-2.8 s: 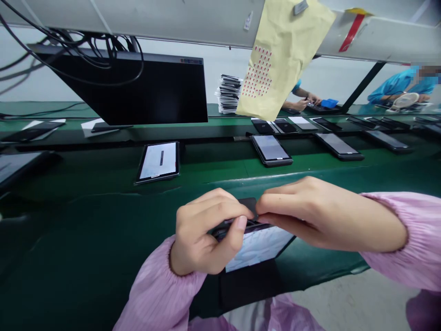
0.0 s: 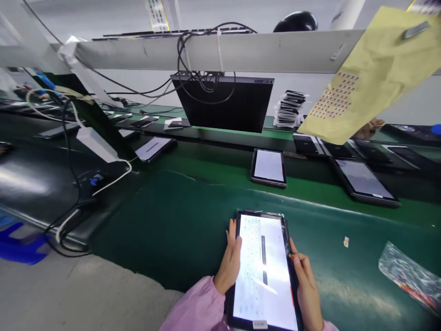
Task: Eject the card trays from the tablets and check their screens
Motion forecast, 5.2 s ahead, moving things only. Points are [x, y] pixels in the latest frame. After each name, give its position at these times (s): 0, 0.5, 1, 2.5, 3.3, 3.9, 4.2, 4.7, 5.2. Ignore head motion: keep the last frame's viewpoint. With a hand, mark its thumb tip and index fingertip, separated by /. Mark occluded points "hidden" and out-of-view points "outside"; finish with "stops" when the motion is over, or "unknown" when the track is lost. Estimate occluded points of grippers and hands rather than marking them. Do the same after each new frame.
black tablet with lit screen: [264, 270] [276, 242] [282, 251] [301, 269] [302, 274] [278, 256] [274, 255] [278, 253] [279, 251]
thin ejector pin tool: [291, 257] [317, 260] [287, 267] [299, 311] [297, 279] [294, 246] [287, 246] [287, 243] [286, 240]
left hand: [239, 235]/[234, 220] [240, 210]/[239, 187] [290, 214]/[282, 212] [283, 230]/[290, 237] [280, 241]/[288, 247] [276, 239]/[288, 246] [275, 238]/[285, 245] [274, 232]/[282, 236] [274, 229]/[284, 234]
right hand: [296, 255]/[291, 262] [333, 262]/[326, 266] [291, 275]/[287, 287] [301, 325]/[302, 320] unknown

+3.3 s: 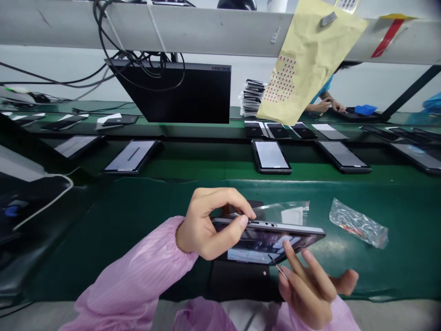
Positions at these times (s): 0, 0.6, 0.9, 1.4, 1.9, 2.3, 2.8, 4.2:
black tablet with lit screen: hidden [216, 218] [213, 218] [219, 210] [223, 202] [223, 211] [234, 204] [232, 200]
thin ejector pin tool: [267, 247] [259, 220] [252, 221] [252, 219] [251, 216] [251, 214] hidden hidden
left hand: [244, 219]/[251, 221] [241, 218]/[251, 221] [240, 217]/[248, 220] [239, 212]/[246, 214] [239, 209]/[247, 211] [240, 210]/[246, 212] [242, 208]/[250, 210] [240, 206]/[248, 208]

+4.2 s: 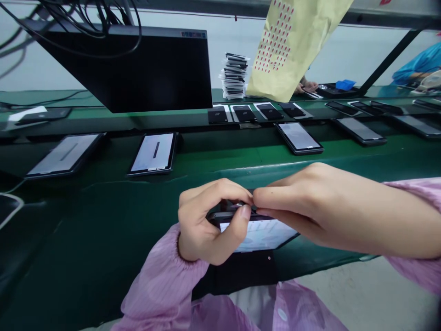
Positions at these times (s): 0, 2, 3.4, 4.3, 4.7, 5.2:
black tablet with lit screen: [256, 231] [212, 154] [275, 144] stops
black tablet with lit screen: [154, 153] [160, 137] [247, 239] [256, 241] [279, 259] [274, 274]
thin ejector pin tool: hidden hidden [274, 216] [303, 262] [307, 280] [280, 266]
left hand: [243, 206]/[255, 208] [156, 128]/[159, 127] [202, 219]/[191, 196] [235, 258]/[234, 205] [249, 237]/[268, 226] [266, 241]/[267, 237]
right hand: [264, 204]/[261, 218] [228, 167]/[227, 168] [279, 216]/[276, 221] [305, 258]/[298, 265] [310, 280]/[304, 287] [284, 265]/[289, 278]

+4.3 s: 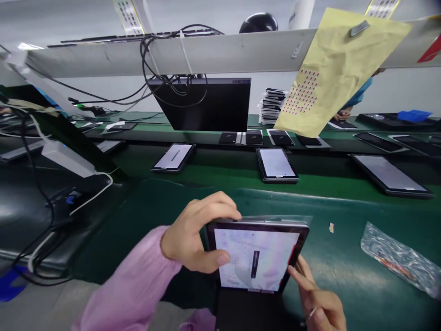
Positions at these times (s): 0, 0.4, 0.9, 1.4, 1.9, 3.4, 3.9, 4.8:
black tablet with lit screen: [255, 257] [266, 271] [258, 274] [254, 276] [235, 279] [237, 264] [239, 269] [250, 259]
thin ejector pin tool: [311, 314] outside [281, 302] [287, 306] [245, 248] hidden [237, 249] [285, 243]
left hand: [234, 261]/[242, 220] [250, 251]/[269, 248] [264, 262]/[263, 255] [265, 249]/[254, 253] [233, 242]/[235, 253] [222, 243]/[229, 247] [223, 244]/[229, 249] [221, 216]/[231, 213]
right hand: [315, 309]/[305, 314] outside [285, 302]/[290, 322] [293, 312]/[298, 325] [259, 251]/[253, 254] [248, 240]/[253, 263] [245, 240]/[255, 253] [291, 243]/[287, 248]

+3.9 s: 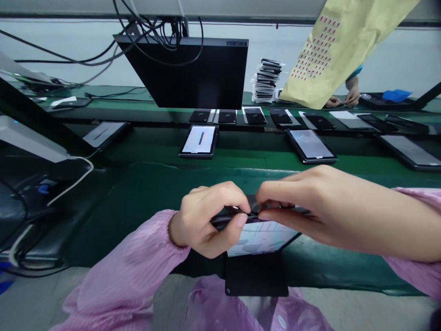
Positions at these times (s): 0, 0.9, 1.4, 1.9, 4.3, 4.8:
black tablet with lit screen: [258, 234] [253, 230] [254, 231] [253, 224] [303, 143] [303, 143]
black tablet with lit screen: [200, 141] [200, 141] [200, 141] [217, 135] hidden hidden
thin ejector pin tool: [256, 216] [285, 213] [300, 211] [244, 266] [327, 262] [305, 271]
left hand: [241, 213]/[250, 216] [223, 194]/[232, 191] [214, 180]/[220, 175] [215, 140]/[216, 144] [318, 197]/[308, 197] [297, 199]/[315, 207]
right hand: [265, 207]/[274, 218] [292, 212]/[287, 218] [309, 219]/[303, 218] [252, 265]/[246, 268] [320, 255]/[315, 261] [318, 280]/[304, 285]

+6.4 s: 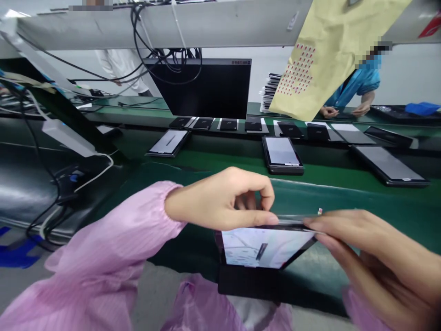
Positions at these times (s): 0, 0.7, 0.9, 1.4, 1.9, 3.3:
black tablet with lit screen: [264, 246] [242, 234] [243, 234] [245, 230] [255, 225] hidden
left hand: [277, 223]/[263, 217] [250, 221]/[239, 225] [248, 215]/[240, 222] [246, 210]/[242, 216] [239, 203]/[245, 213] unknown
right hand: [321, 248]/[312, 242] [272, 228]/[274, 245] [271, 226]/[277, 248] [262, 218]/[267, 231] [262, 217]/[261, 234] unknown

